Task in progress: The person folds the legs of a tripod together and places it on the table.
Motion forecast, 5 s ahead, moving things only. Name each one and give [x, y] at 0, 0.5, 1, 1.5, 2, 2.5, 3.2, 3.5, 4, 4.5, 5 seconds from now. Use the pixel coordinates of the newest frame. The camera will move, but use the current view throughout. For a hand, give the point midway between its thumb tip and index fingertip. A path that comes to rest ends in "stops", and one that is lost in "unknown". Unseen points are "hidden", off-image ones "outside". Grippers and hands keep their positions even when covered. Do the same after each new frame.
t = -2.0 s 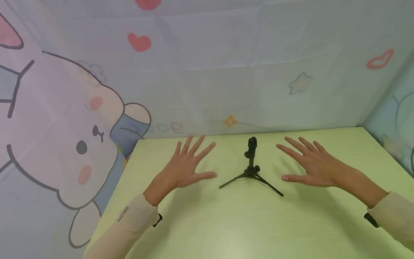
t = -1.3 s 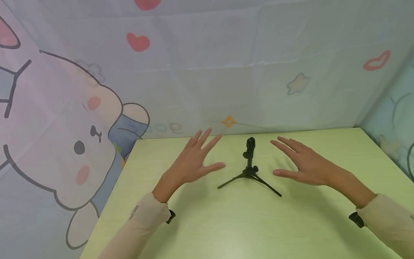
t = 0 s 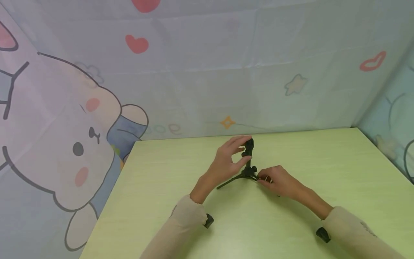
right hand: [253, 178] [252, 178] [252, 177] [252, 176] [251, 172] [250, 168] [251, 166] [250, 168] [251, 170] [248, 166] [247, 165]

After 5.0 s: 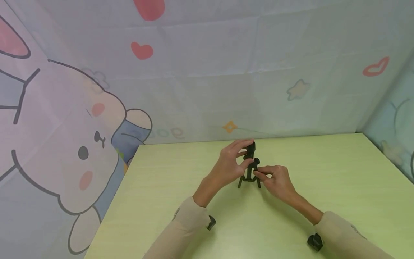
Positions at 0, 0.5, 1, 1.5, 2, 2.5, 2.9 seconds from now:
right hand: [249, 170] [251, 174] [254, 181] [253, 181] [251, 178] stops

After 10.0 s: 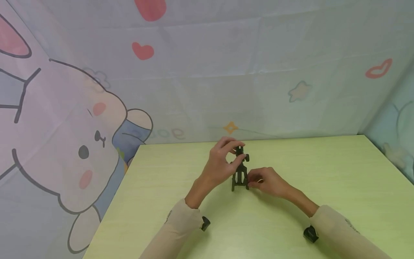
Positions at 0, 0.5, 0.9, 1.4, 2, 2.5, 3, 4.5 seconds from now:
left hand: [241, 150] [241, 151] [242, 152] [241, 151] [241, 151] [233, 152] [221, 158] [220, 173]
right hand: [244, 180] [245, 174] [244, 175] [243, 176] [238, 179] [239, 177] [252, 168] [254, 172]

